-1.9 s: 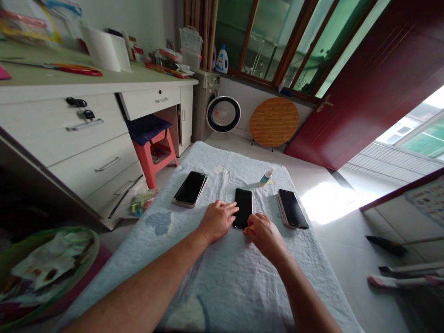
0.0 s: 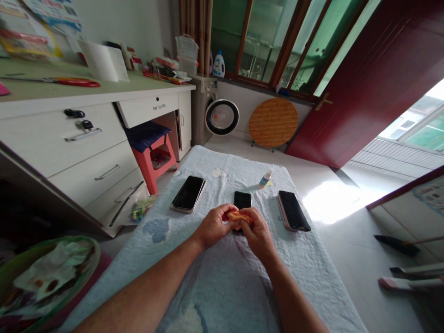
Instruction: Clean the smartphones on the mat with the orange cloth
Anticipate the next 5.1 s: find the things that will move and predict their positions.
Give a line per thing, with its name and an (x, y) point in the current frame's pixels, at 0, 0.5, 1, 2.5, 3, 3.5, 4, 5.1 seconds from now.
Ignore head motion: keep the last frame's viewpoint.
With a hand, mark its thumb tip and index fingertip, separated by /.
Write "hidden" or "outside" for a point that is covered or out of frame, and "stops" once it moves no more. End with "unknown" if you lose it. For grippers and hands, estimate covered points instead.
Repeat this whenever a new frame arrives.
orange cleaning cloth: (237, 217) (237, 190) (234, 193) (234, 196) (232, 213) (233, 207) (244, 188) (253, 217)
left hand: (241, 222)/(240, 212) (245, 242)/(250, 232) (245, 247)/(249, 240) (244, 248)/(249, 241) (243, 251)/(250, 242) (243, 253)/(251, 239) (246, 251)/(251, 241) (247, 239)/(241, 215)
right hand: (244, 221)/(240, 215) (241, 191)/(237, 190) (236, 194)/(232, 197) (237, 199)/(233, 203) (232, 219)/(231, 225) (232, 215)/(230, 219) (245, 188)/(241, 189) (257, 216)/(252, 214)

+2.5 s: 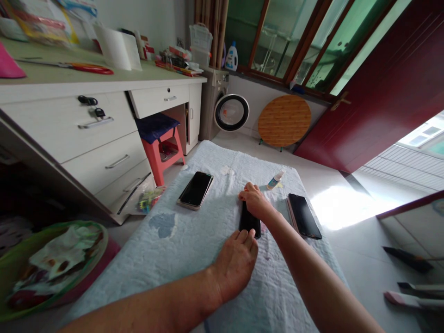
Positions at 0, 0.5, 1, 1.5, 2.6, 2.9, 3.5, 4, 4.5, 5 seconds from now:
orange cleaning cloth: (242, 195) (240, 213) (241, 207) (252, 188) (262, 219) (265, 219) (259, 216) (254, 216) (261, 210) (255, 213)
smartphone with blue back: (250, 217) (251, 213) (250, 214) (252, 213) (255, 213) (254, 213) (249, 207) (240, 204) (250, 221) (250, 222)
left hand: (251, 251)/(257, 244) (250, 254)/(257, 245) (250, 256)/(258, 242) (253, 255)/(258, 244) (254, 242)/(249, 216) (255, 242)/(250, 215) (252, 232)/(252, 211) (234, 219)/(233, 197) (249, 243)/(248, 211) (250, 249)/(245, 217)
right hand: (246, 199)/(241, 203) (239, 220)/(238, 225) (239, 215)/(238, 219) (254, 188)/(249, 189) (266, 218)/(261, 216) (269, 215)/(264, 212) (265, 214)/(258, 207) (258, 216)/(253, 211) (263, 213)/(263, 210) (260, 221)/(254, 217)

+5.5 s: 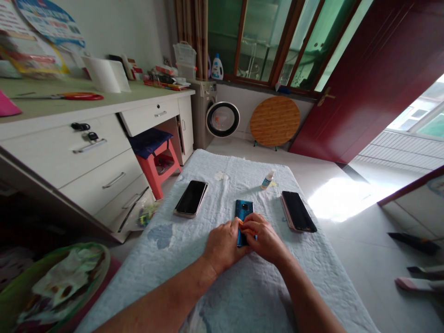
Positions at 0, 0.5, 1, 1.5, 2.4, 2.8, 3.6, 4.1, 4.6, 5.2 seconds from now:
orange cleaning cloth: (242, 225) (240, 232) (243, 231) (245, 229) (248, 221) (247, 230) (255, 209) (258, 230) (257, 238) (251, 219)
left hand: (252, 245)/(242, 227) (242, 239)/(238, 224) (247, 240)/(236, 216) (251, 243)/(236, 216) (247, 245)/(240, 220) (248, 244)/(240, 221) (248, 245)/(241, 225) (249, 244)/(241, 220) (248, 242)/(240, 220) (245, 242)/(241, 219)
right hand: (249, 234)/(240, 235) (249, 242)/(240, 245) (249, 236)/(242, 239) (248, 235)/(239, 225) (251, 225)/(244, 220) (252, 233)/(242, 233) (256, 209)/(252, 209) (261, 234)/(256, 233) (260, 241)/(257, 241) (253, 220)/(249, 222)

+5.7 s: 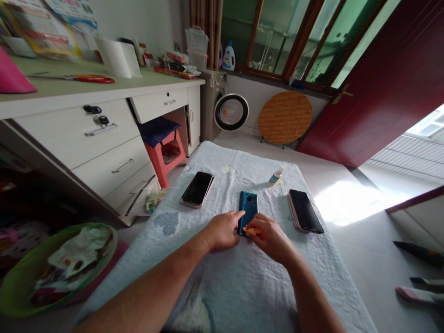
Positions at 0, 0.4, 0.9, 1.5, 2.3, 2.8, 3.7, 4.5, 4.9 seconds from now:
orange cleaning cloth: (250, 231) (242, 233) (260, 237) (241, 239) (250, 240) (242, 239) (260, 240) (245, 229) (258, 214)
left hand: (236, 237)/(246, 213) (240, 227)/(249, 219) (236, 227)/(247, 217) (239, 228)/(247, 221) (236, 228)/(247, 217) (240, 229)/(247, 220) (239, 234)/(248, 218) (241, 237)/(247, 224) (243, 235)/(247, 215)
right hand: (256, 234)/(246, 235) (243, 233)/(239, 237) (263, 238)/(257, 239) (241, 234)/(237, 234) (250, 236)/(249, 238) (242, 234)/(238, 233) (260, 237)/(258, 237) (247, 232)/(242, 228) (256, 214)/(255, 215)

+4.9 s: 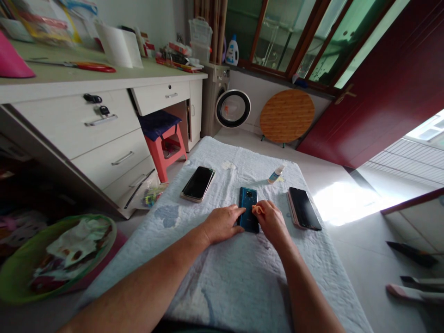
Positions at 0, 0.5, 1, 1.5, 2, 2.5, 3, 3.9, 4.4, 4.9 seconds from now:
orange cleaning cloth: (257, 210) (244, 226) (241, 192) (238, 203) (237, 221) (239, 205) (243, 186) (241, 187) (245, 184) (245, 197)
left hand: (243, 230)/(247, 210) (245, 230)/(238, 194) (243, 233)/(238, 195) (243, 232)/(237, 192) (239, 228)/(236, 191) (243, 230)/(236, 197) (246, 231)/(244, 201) (247, 230)/(249, 216) stops
right hand: (256, 210)/(255, 211) (248, 226)/(239, 228) (243, 196)/(239, 201) (240, 204)/(236, 209) (241, 225)/(237, 232) (242, 206)/(236, 210) (245, 186)/(239, 187) (243, 188)/(238, 192) (248, 185)/(242, 186) (246, 198)/(242, 199)

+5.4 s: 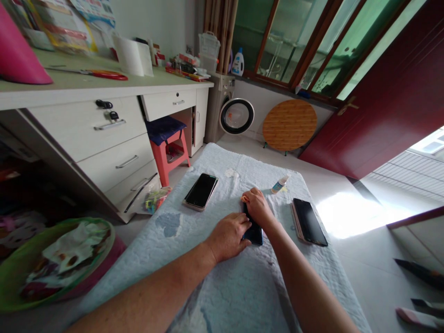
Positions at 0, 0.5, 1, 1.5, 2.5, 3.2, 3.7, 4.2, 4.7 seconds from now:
orange cleaning cloth: (244, 199) (249, 193) (261, 197) (262, 208) (252, 197) (258, 200) (256, 219) (247, 206) (255, 195)
left hand: (252, 244)/(253, 226) (252, 244)/(254, 226) (251, 244)/(253, 228) (251, 243)/(254, 228) (252, 244)/(253, 227) (251, 244)/(254, 228) (253, 244)/(255, 230) (252, 244)/(252, 233) (253, 244)/(249, 235)
right hand: (247, 198)/(242, 200) (253, 195)/(247, 196) (265, 199)/(260, 200) (265, 209)/(261, 212) (255, 199)/(249, 199) (261, 202)/(254, 201) (260, 219)/(253, 221) (249, 206)/(244, 208) (257, 196)/(252, 197)

